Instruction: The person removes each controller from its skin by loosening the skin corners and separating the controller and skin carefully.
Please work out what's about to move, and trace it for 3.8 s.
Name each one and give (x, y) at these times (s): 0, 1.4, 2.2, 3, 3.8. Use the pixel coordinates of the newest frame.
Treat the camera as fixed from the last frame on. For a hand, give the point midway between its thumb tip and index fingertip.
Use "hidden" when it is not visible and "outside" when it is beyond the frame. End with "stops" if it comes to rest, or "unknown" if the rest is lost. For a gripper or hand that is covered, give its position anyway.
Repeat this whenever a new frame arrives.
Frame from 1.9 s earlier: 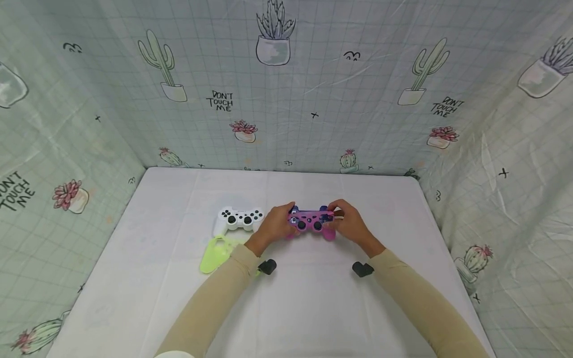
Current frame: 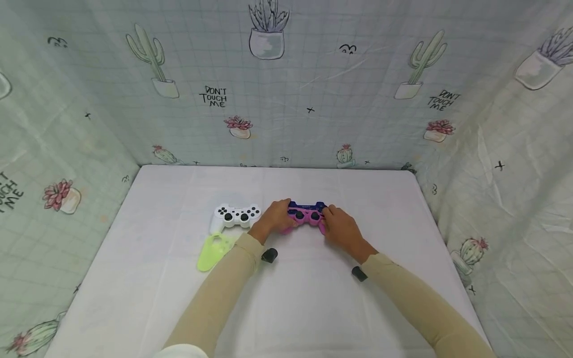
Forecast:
right hand: (323, 220) (312, 221) (303, 213) (301, 222) (319, 218)

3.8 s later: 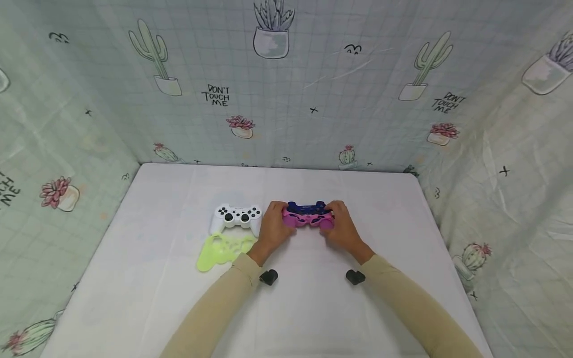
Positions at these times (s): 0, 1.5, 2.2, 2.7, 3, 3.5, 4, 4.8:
left hand: (290, 218) (289, 223) (289, 224) (289, 226) stops
right hand: (321, 220) (322, 229) (325, 225) (325, 229) (325, 230) stops

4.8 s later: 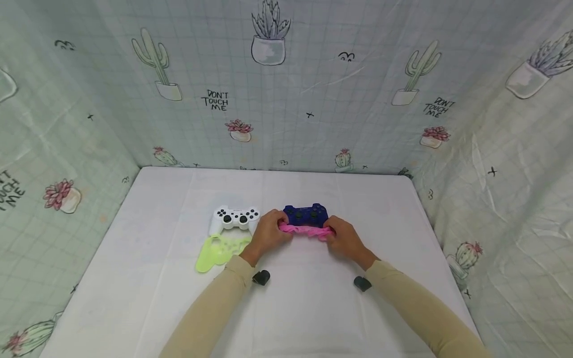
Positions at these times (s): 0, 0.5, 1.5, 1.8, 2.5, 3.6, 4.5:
pink silicone controller skin: (306, 231) (305, 232) (307, 236) (306, 234) (307, 239) (305, 246) (306, 252)
right hand: (324, 233) (323, 232) (320, 232) (315, 237) (315, 228) (316, 241) (322, 243)

